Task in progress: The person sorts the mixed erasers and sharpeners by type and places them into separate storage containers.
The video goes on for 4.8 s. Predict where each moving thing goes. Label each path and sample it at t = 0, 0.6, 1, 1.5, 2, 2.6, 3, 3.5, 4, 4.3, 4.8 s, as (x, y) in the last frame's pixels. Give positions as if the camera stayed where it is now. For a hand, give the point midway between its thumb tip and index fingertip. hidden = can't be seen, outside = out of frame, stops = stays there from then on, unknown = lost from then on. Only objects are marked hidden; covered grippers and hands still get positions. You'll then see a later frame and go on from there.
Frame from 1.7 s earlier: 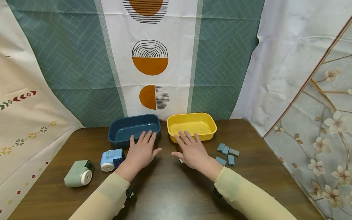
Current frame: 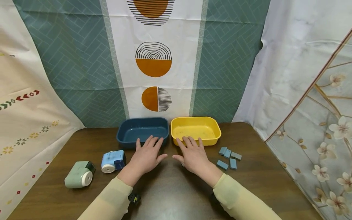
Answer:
left hand: (163, 148) (164, 149) (164, 149) (160, 149) (159, 149) (157, 149) (148, 149) (134, 152) (124, 155) (121, 156) (120, 158)
right hand: (173, 148) (172, 147) (165, 145) unknown

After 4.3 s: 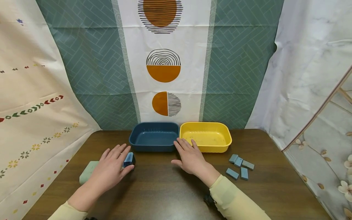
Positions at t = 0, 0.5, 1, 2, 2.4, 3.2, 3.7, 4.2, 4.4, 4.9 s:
light blue pencil sharpener: (129, 159) (129, 159) (129, 159) (129, 160) (128, 161) (129, 162) (131, 162) (134, 159) (135, 156) (142, 150)
left hand: (130, 158) (128, 160) (127, 160) (127, 161) (126, 162) (126, 163) (127, 163) (129, 158) (131, 156) (136, 149)

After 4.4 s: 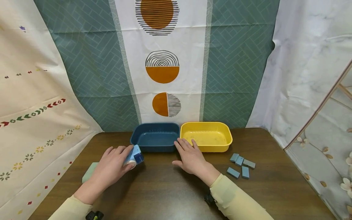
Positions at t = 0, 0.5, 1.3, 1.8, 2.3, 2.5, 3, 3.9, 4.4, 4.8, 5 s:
light blue pencil sharpener: (134, 156) (139, 149) (143, 138) (146, 134) (147, 131) (148, 130) (150, 130) (151, 132) stops
left hand: (132, 156) (136, 150) (139, 139) (142, 135) (144, 132) (145, 132) (146, 131) stops

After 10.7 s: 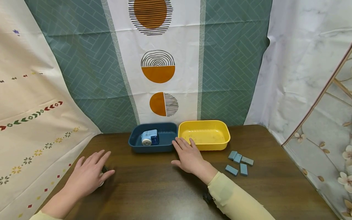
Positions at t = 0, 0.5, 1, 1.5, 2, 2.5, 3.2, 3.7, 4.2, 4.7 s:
green pencil sharpener: (103, 174) (103, 174) (103, 174) (103, 174) (103, 174) (96, 175) stops
left hand: (110, 163) (107, 169) (105, 171) (102, 175) (99, 175) (95, 175) (98, 174) stops

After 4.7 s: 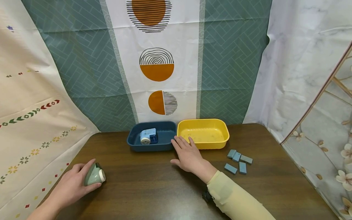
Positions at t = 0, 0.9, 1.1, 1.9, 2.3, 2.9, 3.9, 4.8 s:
green pencil sharpener: (95, 174) (100, 167) (103, 165) (111, 155) (118, 148) (127, 142) (143, 131) (158, 125)
left hand: (95, 173) (102, 165) (104, 163) (113, 153) (119, 147) (128, 140) (143, 131) (159, 124)

